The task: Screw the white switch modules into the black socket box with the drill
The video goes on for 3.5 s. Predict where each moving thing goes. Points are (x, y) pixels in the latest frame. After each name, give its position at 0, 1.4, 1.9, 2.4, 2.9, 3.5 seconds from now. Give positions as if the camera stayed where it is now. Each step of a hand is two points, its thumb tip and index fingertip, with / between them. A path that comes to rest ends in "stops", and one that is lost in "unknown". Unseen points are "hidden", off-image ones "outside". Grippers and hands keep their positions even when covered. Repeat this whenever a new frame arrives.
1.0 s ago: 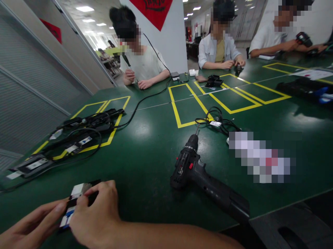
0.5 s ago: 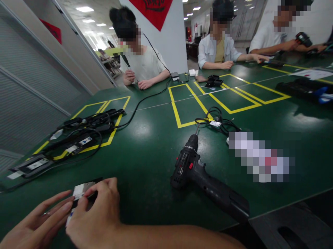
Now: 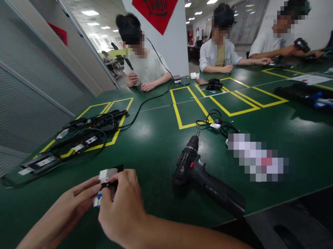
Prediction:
black socket box with white switch modules: (107, 184) (168, 143) stops
black cordless drill: (198, 174) (244, 173) (247, 183) (218, 190) (218, 193) (220, 200)
right hand: (110, 190)/(110, 181) (232, 183)/(230, 157) (245, 186)/(224, 191) (214, 202)/(201, 207) (214, 209)/(202, 207) (215, 212)/(205, 211)

